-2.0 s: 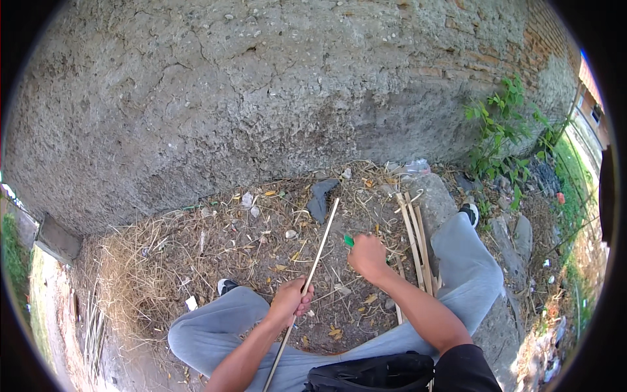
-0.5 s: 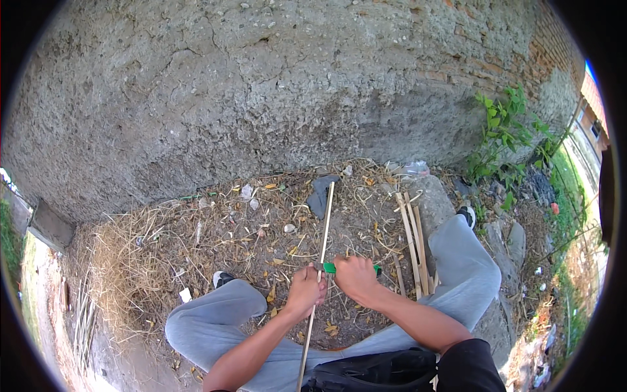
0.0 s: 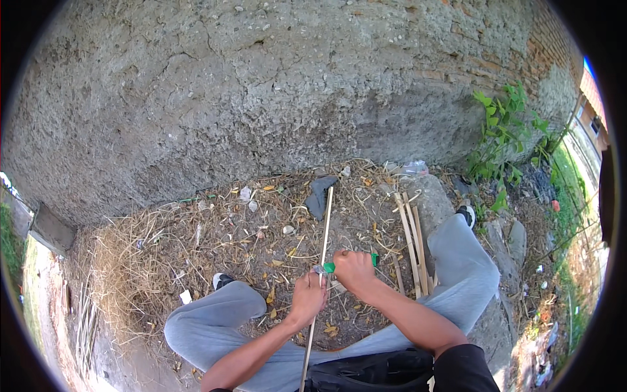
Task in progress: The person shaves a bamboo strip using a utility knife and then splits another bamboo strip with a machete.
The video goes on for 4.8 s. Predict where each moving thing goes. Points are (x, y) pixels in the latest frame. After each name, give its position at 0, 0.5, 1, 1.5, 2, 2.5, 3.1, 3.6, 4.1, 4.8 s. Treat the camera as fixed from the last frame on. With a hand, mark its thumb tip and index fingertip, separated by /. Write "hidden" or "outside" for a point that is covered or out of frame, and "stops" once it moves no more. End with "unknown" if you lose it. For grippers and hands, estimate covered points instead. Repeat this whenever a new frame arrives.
long flat bamboo strip: (319, 286) (328, 309) (310, 285) (325, 288) (329, 283) (259, 272) (216, 212) (254, 131) (237, 117) (342, 104)
green utility knife: (332, 267) (374, 222) (368, 238) (380, 238) (380, 235) (377, 249) (373, 241) (373, 233) (350, 255) (357, 250)
left hand: (315, 272)/(323, 285) (326, 294)/(328, 310) (310, 279)/(311, 292) (316, 266)/(334, 293) (328, 281)/(336, 294) (291, 270)/(282, 266) (241, 251)/(241, 249) (261, 257)/(268, 242) (314, 256)/(312, 237) (331, 278)/(336, 274)
right hand: (340, 264)/(341, 258) (381, 225)/(381, 227) (355, 218)/(352, 230) (355, 226)/(360, 232) (356, 222)/(360, 228) (368, 247)/(372, 227) (356, 253)/(364, 242) (348, 243)/(362, 234) (324, 259)/(332, 250) (324, 256)/(331, 246)

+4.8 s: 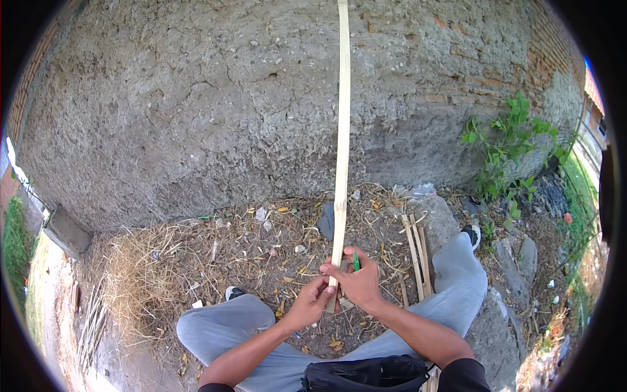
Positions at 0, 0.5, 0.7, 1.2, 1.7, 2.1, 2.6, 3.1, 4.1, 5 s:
long flat bamboo strip: (344, 132) (383, 134) (377, 157) (365, 162) (369, 165) (369, 168) (368, 166) (371, 170) (377, 170) (330, 271)
green utility knife: (357, 263) (359, 261) (356, 266) (348, 273) (356, 272) (359, 269) (368, 243) (372, 244) (384, 229) (334, 304)
left hand: (333, 288)/(338, 285) (322, 288)/(324, 283) (314, 286)/(320, 286) (324, 290)/(333, 304) (333, 296)/(337, 309) (335, 297)/(340, 310) (335, 297)/(339, 307) (338, 299)/(346, 314) (349, 302)/(353, 317) (290, 363)/(300, 377)
right hand: (326, 267)/(334, 259) (330, 263)/(334, 260) (329, 266)/(335, 263) (348, 273)/(353, 272) (362, 267)/(366, 268) (366, 260)/(369, 261) (370, 244)/(374, 242) (376, 237)/(379, 239) (382, 232)/(387, 231) (337, 308)/(342, 303)

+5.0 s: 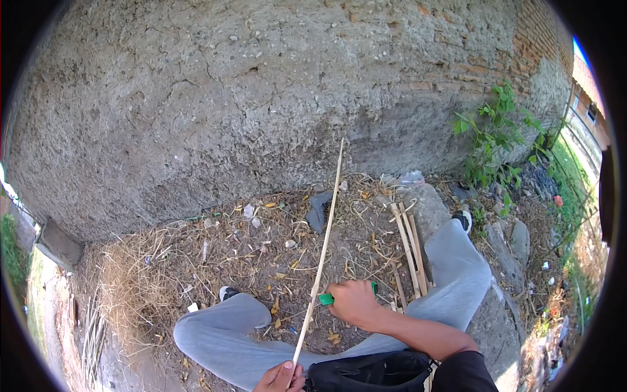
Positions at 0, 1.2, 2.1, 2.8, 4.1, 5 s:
long flat bamboo strip: (321, 267) (330, 281) (333, 276) (328, 263) (331, 260) (275, 258)
green utility knife: (328, 299) (339, 291) (345, 285) (340, 274) (342, 271) (484, 240)
left hand: (289, 363)/(301, 376) (320, 312)/(329, 323) (319, 316)/(331, 323) (310, 357)/(315, 354) (334, 340)/(324, 350) (209, 314)/(213, 327)
right hand: (331, 303)/(336, 297) (344, 290)/(348, 290) (352, 292)/(353, 288) (341, 281)/(345, 283) (347, 286)/(353, 286) (460, 232)/(468, 237)

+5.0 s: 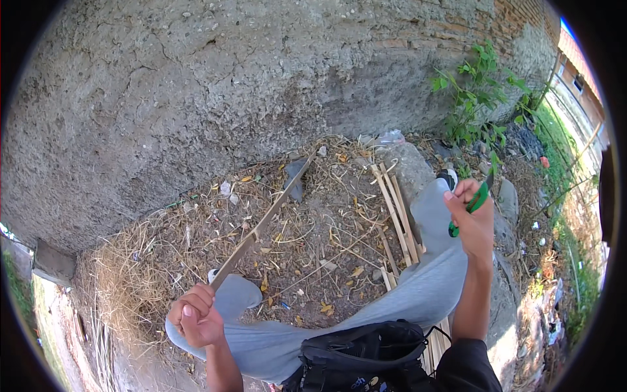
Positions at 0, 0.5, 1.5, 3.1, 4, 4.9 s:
long flat bamboo strip: (254, 235) (232, 237) (231, 244) (257, 255) stops
left hand: (188, 309)/(195, 321) (159, 293)/(172, 309) (161, 297)/(173, 313) (256, 362)/(250, 364) (279, 371)/(275, 375) (267, 374)/(265, 378)
right hand: (448, 195)/(456, 200) (461, 283)/(460, 283) (428, 313)/(430, 311) (449, 311)/(449, 312) (467, 286)/(474, 280) (477, 268)/(484, 264)

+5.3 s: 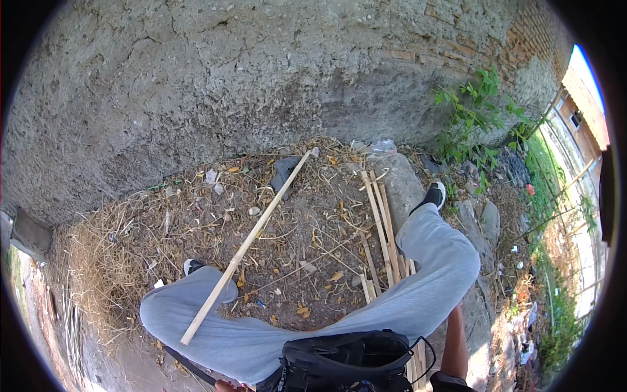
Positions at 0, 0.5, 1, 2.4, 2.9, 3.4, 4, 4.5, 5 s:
long flat bamboo strip: (244, 249) (244, 249) (244, 249) (247, 256) (228, 226) (241, 123) (255, 143) (280, 162) (293, 162)
machete with wooden handle: (198, 371) (76, 338) (229, 221) (390, 156) (334, 182) (360, 136) (322, 149) (313, 156) (314, 194)
left hand: (229, 377)/(225, 380) (104, 348)/(107, 342) (231, 259)/(237, 259) (195, 326)/(180, 312) (183, 281)/(172, 278) unknown
right hand: (453, 276)/(459, 271) (459, 239)/(455, 233) (240, 288)/(230, 259) (385, 213)/(375, 187) (352, 220)/(349, 232) (402, 221)/(378, 225) (350, 205)/(349, 221) (325, 200)/(321, 215) (323, 211)/(325, 226)

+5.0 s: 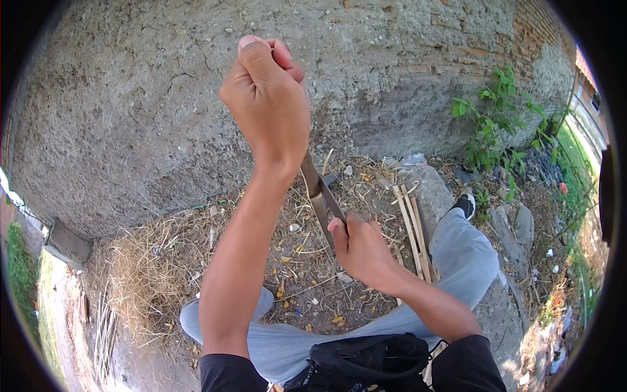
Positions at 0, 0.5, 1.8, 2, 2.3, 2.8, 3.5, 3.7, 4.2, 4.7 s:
long flat bamboo strip: (311, 178) (298, 171) (263, 185) (269, 181) (261, 181) (255, 181) (254, 186) (254, 186) (252, 188) (244, 189)
machete with wooden handle: (331, 203) (326, 185) (310, 187) (327, 241) (305, 219) (331, 251) (321, 247) (340, 262) (332, 261) (356, 265)
left hand: (254, 41)/(284, 65) (246, 38)/(281, 63) (201, 60)/(227, 74) (199, 61)/(230, 75) (183, 68)/(209, 78) (169, 79)/(188, 84) (168, 82)/(187, 89) (170, 85)/(187, 92) (161, 90)/(176, 96) (152, 97)/(167, 104)
right hand: (338, 216)/(342, 229) (335, 202)/(327, 218) (320, 224)/(325, 234) (337, 250)/(344, 256) (324, 249)/(330, 256) (339, 265)/(344, 269) (336, 266)/(342, 271) (351, 280)/(357, 281) (346, 277)/(350, 280) (361, 285)/(361, 282)

